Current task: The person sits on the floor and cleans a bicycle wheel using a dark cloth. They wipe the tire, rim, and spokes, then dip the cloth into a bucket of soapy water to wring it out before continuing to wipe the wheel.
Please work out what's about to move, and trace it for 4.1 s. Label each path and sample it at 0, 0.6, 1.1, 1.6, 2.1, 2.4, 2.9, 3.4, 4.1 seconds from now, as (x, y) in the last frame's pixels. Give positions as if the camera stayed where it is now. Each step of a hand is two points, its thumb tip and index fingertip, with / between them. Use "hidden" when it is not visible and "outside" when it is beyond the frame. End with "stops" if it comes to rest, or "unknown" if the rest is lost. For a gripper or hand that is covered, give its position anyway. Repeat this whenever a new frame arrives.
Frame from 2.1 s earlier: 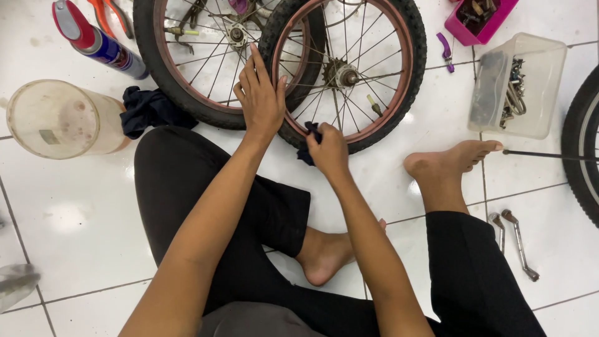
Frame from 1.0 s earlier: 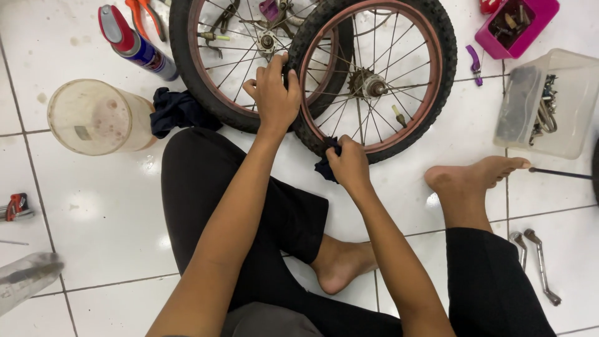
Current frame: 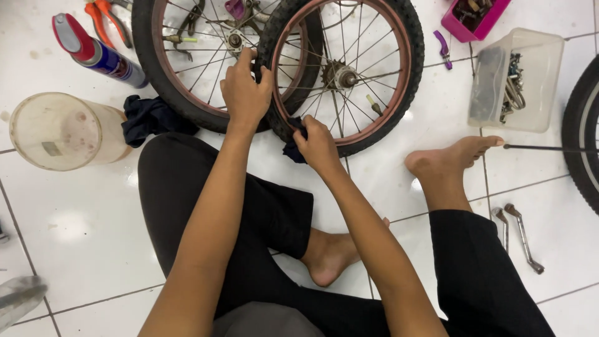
small dark wiping cloth: (295, 142) (307, 150) (335, 114) (317, 101) (303, 120) (298, 118) (297, 122) (300, 124) (310, 111)
right hand: (298, 130)/(305, 132) (311, 139)/(318, 141) (342, 109)/(343, 107) (327, 95)/(326, 92) (309, 121)/(312, 119) (304, 122)/(308, 119) (300, 126)/(301, 118) (305, 123)/(307, 117) (316, 106)/(315, 93)

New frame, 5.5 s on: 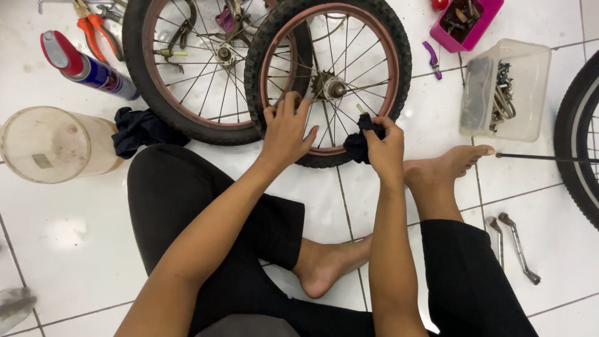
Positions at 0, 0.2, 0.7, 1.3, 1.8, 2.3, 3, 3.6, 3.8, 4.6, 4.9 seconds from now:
small dark wiping cloth: (360, 141) (349, 147) (334, 153) (292, 151) (303, 152) (307, 155) (324, 160) (322, 155) (309, 161) (324, 156) (315, 165)
left hand: (314, 128)/(310, 101) (298, 130)/(312, 96) (284, 112)/(313, 88) (281, 103)/(309, 83) (281, 103)/(309, 83) (281, 103)/(308, 83) (296, 104)/(311, 84) stops
right hand: (366, 131)/(365, 124) (354, 137)/(355, 128) (335, 147)/(338, 138) (297, 155)/(294, 148) (301, 151)/(301, 144) (305, 154)/(306, 148) (324, 158)/(326, 150) (319, 157)/(326, 149) (306, 159)/(309, 152) (320, 160)/(328, 151) (314, 161)/(319, 155)

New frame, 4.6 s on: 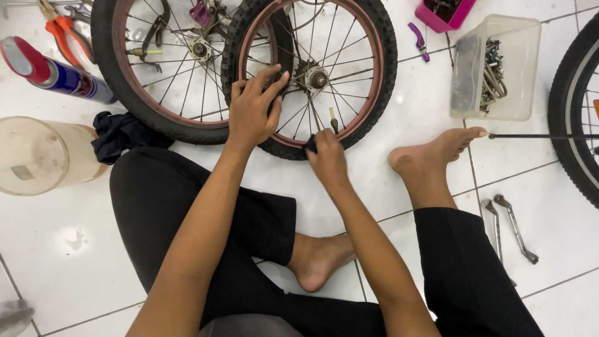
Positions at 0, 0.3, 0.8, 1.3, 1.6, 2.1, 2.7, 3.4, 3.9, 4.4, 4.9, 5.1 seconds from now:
small dark wiping cloth: (312, 147) (304, 157) (315, 153) (322, 151) (294, 162) (304, 159) (306, 156) (303, 154) (332, 152) (342, 149) stops
left hand: (280, 94)/(291, 75) (280, 96)/(291, 76) (280, 95)/(291, 75) (281, 96)/(290, 75) (281, 96)/(291, 76) (278, 96)/(289, 75) (281, 95)/(289, 74) (279, 93)/(288, 76) (306, 113)/(282, 86) (310, 131)/(285, 78) (304, 126)/(291, 79) (293, 122)/(291, 72)
right hand: (309, 152)/(316, 142) (302, 153)/(307, 147) (315, 148)/(321, 143) (326, 147)/(330, 141) (292, 154)/(295, 149) (302, 154)/(306, 147) (308, 153)/(312, 151) (304, 148)/(308, 144) (332, 139)/(335, 135) (338, 136)/(339, 134) (336, 133)/(338, 129) (344, 131)/(345, 127)

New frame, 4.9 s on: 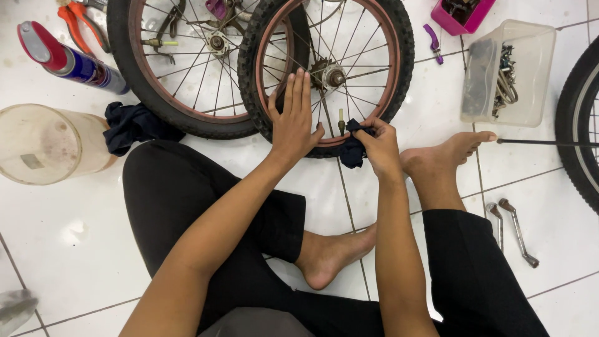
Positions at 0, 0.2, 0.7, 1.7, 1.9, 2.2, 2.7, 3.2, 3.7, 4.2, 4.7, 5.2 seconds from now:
small dark wiping cloth: (353, 146) (354, 144) (296, 143) (306, 140) (325, 142) (313, 145) (328, 141) (330, 141) (354, 133) (353, 132) (337, 140) (329, 144)
left hand: (318, 124)/(309, 76) (307, 120)/(309, 68) (307, 92)/(308, 62) (314, 97)/(316, 65) (312, 97)/(316, 65) (313, 96)/(316, 64) (312, 104)/(318, 65) (306, 107)/(318, 66) stops
right hand: (350, 132)/(352, 128) (358, 130)/(359, 126) (291, 149)/(290, 136) (305, 148)/(306, 139) (323, 147)/(326, 140) (308, 154)/(313, 142) (321, 147)/(326, 137) (326, 147)/(332, 138) (351, 140)/(355, 129) (351, 139)/(353, 130) (331, 148)/(334, 138) (327, 152)/(324, 141)

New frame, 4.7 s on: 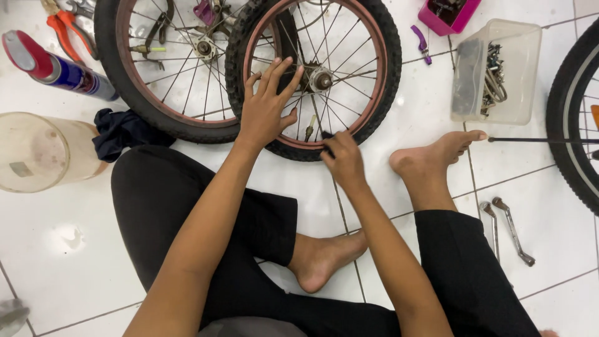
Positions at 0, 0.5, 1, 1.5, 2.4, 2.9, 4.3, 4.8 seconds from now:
small dark wiping cloth: (328, 141) (319, 146) (330, 140) (340, 101) (324, 93) (306, 88) (343, 98) (320, 79)
right hand: (322, 150)/(324, 139) (317, 154)/(315, 143) (328, 148)/(328, 136) (343, 91)/(342, 80) (322, 105)/(326, 84) (310, 105)/(305, 85) (360, 97)/(339, 85) (347, 68)/(312, 77)

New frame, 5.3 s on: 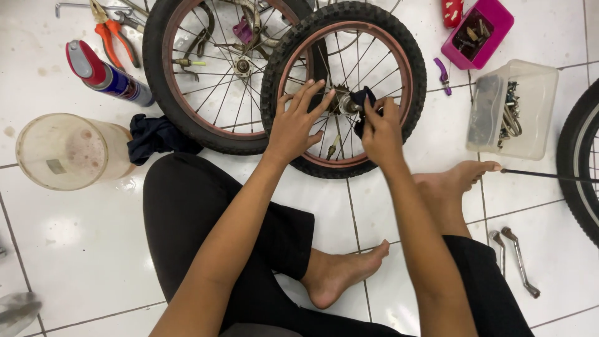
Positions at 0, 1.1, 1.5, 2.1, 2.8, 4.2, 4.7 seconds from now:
small bicycle wheel with knobby tire and sprocket: (343, 93) (343, 93) (342, 93) (342, 92) (344, 106) (293, 61) (290, 59)
small dark wiping cloth: (363, 108) (345, 129) (344, 145) (342, 147) (401, 186) (361, 144) (339, 137)
left hand: (319, 131)/(335, 92) (318, 132)/(334, 93) (318, 132)/(334, 93) (317, 128)/(334, 90) (312, 139)/(323, 127) (256, 115)/(240, 60) (231, 126)/(226, 62)
right hand: (367, 119)/(360, 101) (350, 133)/(351, 114) (360, 144)/(361, 126) (360, 142)/(355, 142) (389, 148)/(396, 143) (356, 99)/(374, 113) (330, 110)/(351, 104)

